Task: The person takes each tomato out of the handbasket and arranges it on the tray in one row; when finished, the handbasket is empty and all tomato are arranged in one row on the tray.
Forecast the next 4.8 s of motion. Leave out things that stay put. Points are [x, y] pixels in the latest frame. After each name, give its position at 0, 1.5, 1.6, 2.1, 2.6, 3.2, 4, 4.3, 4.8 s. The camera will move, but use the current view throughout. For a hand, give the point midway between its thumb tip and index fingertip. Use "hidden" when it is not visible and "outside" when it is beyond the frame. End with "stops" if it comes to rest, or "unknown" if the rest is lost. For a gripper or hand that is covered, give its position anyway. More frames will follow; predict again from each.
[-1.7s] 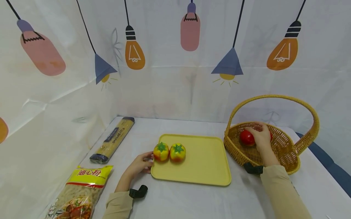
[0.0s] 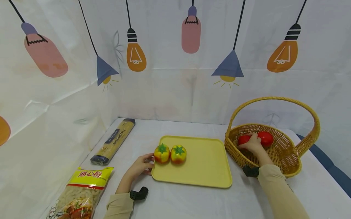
red and yellow tomato: [245, 141] [247, 135] [247, 134] [245, 133] [245, 134] [247, 134] [243, 135] [240, 135] [234, 136]
right hand: [247, 142] [250, 131] [249, 131] [248, 132] [248, 133] [249, 132] [244, 133] [241, 134] [236, 134]

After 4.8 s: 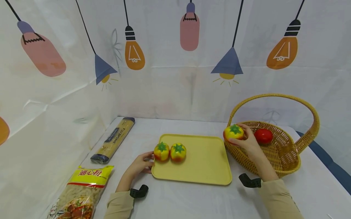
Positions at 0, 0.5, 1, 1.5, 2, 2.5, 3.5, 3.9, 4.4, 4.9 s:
red and yellow tomato: [234, 134] [228, 135] [220, 138] [215, 140] [206, 144] [199, 149] [194, 153] stops
right hand: [235, 132] [231, 134] [223, 137] [216, 139] [209, 144] [201, 148] [196, 152] [196, 151] [202, 147] [211, 142]

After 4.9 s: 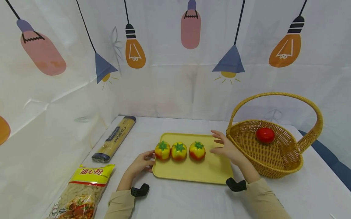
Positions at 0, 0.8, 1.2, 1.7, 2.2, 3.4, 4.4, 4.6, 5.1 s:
right hand: [212, 141] [227, 137] [235, 134] [246, 128] [254, 121] [266, 115] [268, 121] [267, 124] [261, 133]

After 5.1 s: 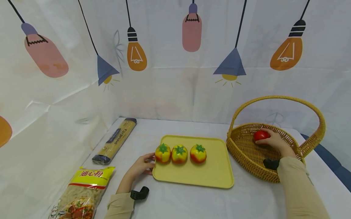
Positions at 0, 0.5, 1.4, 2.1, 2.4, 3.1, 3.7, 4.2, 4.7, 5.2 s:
red and yellow tomato: [262, 137] [264, 141] [260, 126] [260, 125] [259, 123] [251, 128] [240, 132] [230, 139] [222, 145] [218, 151]
right hand: [262, 136] [264, 140] [261, 121] [265, 119] [260, 119] [253, 125] [242, 131] [232, 138] [224, 144] [219, 150]

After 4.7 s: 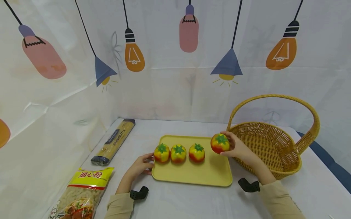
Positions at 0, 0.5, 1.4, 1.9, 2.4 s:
red and yellow tomato: [220, 144] [216, 150] [215, 153] stops
right hand: [222, 143] [217, 149] [216, 154] stops

